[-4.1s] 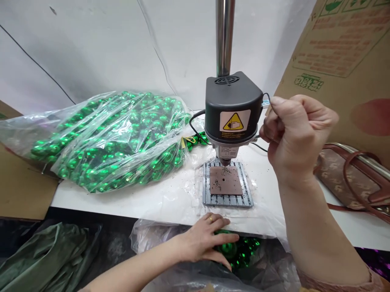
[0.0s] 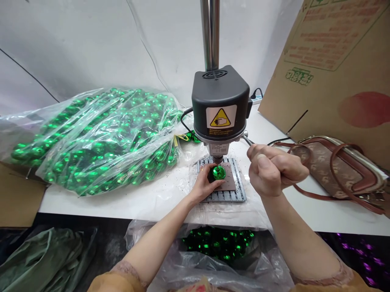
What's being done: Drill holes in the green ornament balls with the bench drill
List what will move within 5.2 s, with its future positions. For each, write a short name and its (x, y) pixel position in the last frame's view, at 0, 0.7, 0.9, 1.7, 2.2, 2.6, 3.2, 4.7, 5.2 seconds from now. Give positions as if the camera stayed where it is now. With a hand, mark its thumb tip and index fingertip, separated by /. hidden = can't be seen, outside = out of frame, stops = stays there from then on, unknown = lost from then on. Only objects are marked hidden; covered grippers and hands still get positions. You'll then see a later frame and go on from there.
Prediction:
green ornament ball: (218, 174) (217, 204) (220, 247) hidden hidden hidden hidden hidden hidden
green ornament ball: hidden hidden hidden (193, 138) (205, 167) (214, 170) (218, 173) (218, 172) (225, 239)
metal drill feed lever: (250, 144) (251, 133) (249, 135) (247, 138) (249, 134) (251, 136) (251, 138) (249, 144) (250, 134)
left hand: (224, 180)/(218, 165) (227, 212)/(217, 194) (227, 264)/(227, 242) (199, 139)/(198, 134) (206, 169)/(203, 160) (217, 175)/(213, 163) (224, 180)/(217, 165) (224, 180)/(217, 166) (233, 258)/(228, 232)
right hand: (256, 159)/(272, 175) (261, 95)/(272, 127) (261, 101)/(273, 131) (258, 102)/(272, 133) (265, 100)/(273, 132) (266, 100)/(275, 132) (267, 110)/(274, 144) (254, 158)/(271, 178) (262, 102)/(271, 133)

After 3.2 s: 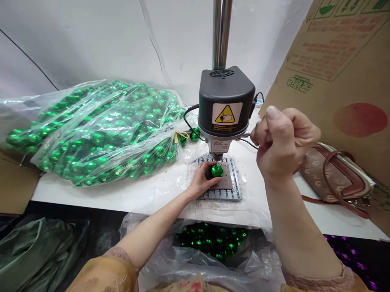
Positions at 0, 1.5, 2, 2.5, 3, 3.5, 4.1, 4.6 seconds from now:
green ornament ball: (216, 171) (216, 171) (219, 235) hidden hidden hidden hidden hidden
green ornament ball: hidden hidden hidden (190, 137) (198, 151) (209, 168) (214, 171) (216, 171)
metal drill feed lever: (253, 135) (250, 143) (252, 131) (251, 129) (252, 130) (256, 134) (256, 134) (253, 138)
left hand: (221, 179)/(216, 164) (221, 178)/(215, 164) (226, 253)/(222, 228) (196, 140)/(198, 135) unknown
right hand: (270, 109)/(274, 142) (254, 155)/(268, 175) (266, 102)/(272, 131) (266, 102)/(271, 132) (267, 100)/(271, 133) (272, 101)/(272, 134) (272, 102)/(274, 135) (266, 130)/(274, 158)

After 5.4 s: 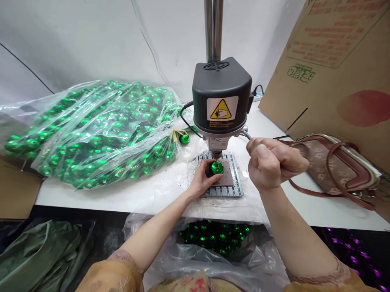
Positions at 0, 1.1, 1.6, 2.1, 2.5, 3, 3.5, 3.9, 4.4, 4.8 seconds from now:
green ornament ball: (216, 169) (221, 239) hidden hidden hidden hidden hidden hidden hidden hidden
green ornament ball: (184, 139) (184, 139) (184, 138) (194, 150) (205, 164) (212, 166) (216, 168) stops
metal drill feed lever: (250, 139) (250, 130) (249, 126) (250, 126) (252, 131) (253, 131) (253, 131) (250, 134) (249, 136) (249, 137)
left hand: (222, 175)/(215, 161) (224, 257)/(232, 237) (193, 144)/(194, 138) unknown
right hand: (256, 150)/(271, 168) (265, 97)/(275, 131) (264, 99)/(271, 132) (264, 102)/(271, 136) (267, 100)/(274, 135) (270, 100)/(273, 136) (268, 108)/(275, 142) (264, 132)/(273, 159) (257, 146)/(272, 166) (253, 154)/(269, 171)

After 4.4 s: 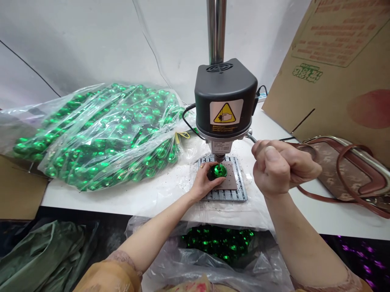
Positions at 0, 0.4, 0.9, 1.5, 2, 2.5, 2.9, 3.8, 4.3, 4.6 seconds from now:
green ornament ball: hidden hidden hidden hidden hidden hidden hidden (191, 148) (193, 142) (196, 156)
large clear plastic bag of green balls: (108, 137) (108, 137) (108, 137) (108, 137) (108, 137) (107, 134) (109, 130) (99, 142) stops
metal drill feed lever: (254, 140) (254, 141) (257, 133) (255, 132) (253, 131) (254, 130) (254, 131) (252, 130) (256, 130) (254, 132)
left hand: (224, 178)/(218, 164) (224, 178)/(218, 164) (225, 177)/(215, 165) (202, 200)/(199, 191) (183, 154)/(187, 151) (155, 158)/(147, 149) (150, 142)/(155, 141) (165, 159)/(165, 151) (197, 143)/(196, 139) (191, 151)/(193, 148)
right hand: (263, 151)/(279, 172) (259, 159)/(276, 177) (268, 102)/(278, 137) (270, 99)/(278, 133) (269, 101)/(277, 134) (271, 100)/(276, 135) (270, 101)/(276, 134) (270, 102)/(277, 134) (271, 100)/(277, 136) (273, 101)/(279, 136)

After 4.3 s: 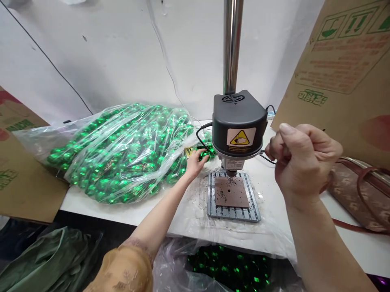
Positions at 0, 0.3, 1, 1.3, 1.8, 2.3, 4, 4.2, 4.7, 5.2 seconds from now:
green ornament ball: (204, 156) (207, 170) (225, 182) (228, 185) (230, 187) (230, 187) hidden hidden hidden hidden
metal drill feed lever: (268, 151) (267, 153) (269, 153) (269, 153) (270, 155) (266, 159) (266, 154) stops
left hand: (208, 157)/(207, 152) (203, 164)/(205, 161) (227, 185)/(225, 173) (232, 192)/(227, 175) (236, 196)/(230, 178) (236, 196)/(230, 178) (213, 177)/(216, 174) unknown
right hand: (280, 127)/(288, 157) (282, 128)/(289, 157) (284, 127)/(293, 157) (285, 128)/(292, 157) (284, 132)/(294, 163) (282, 159)/(294, 184) (281, 134)/(288, 162) (281, 134)/(288, 162) (281, 139)/(292, 166) (282, 141)/(294, 168)

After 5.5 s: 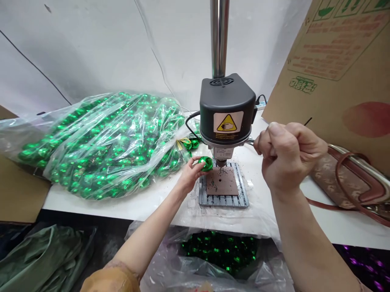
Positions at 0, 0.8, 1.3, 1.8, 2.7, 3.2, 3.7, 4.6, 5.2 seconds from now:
green ornament ball: (206, 164) (221, 177) (220, 176) (220, 176) (222, 200) hidden hidden hidden hidden
green ornament ball: hidden hidden hidden hidden hidden hidden (196, 146) (216, 173) (220, 176)
left hand: (206, 162)/(202, 157) (226, 185)/(221, 169) (226, 182)/(219, 170) (226, 183)/(219, 170) (231, 211)/(227, 195) (199, 153)/(203, 149) (205, 152)/(203, 142) (219, 178)/(213, 166) (226, 185)/(219, 169)
right hand: (271, 127)/(279, 156) (273, 125)/(281, 157) (271, 138)/(280, 166) (264, 154)/(276, 176) (265, 108)/(277, 138) (267, 112)/(277, 142) (268, 112)/(278, 144) (269, 115)/(279, 147) (269, 120)/(278, 151)

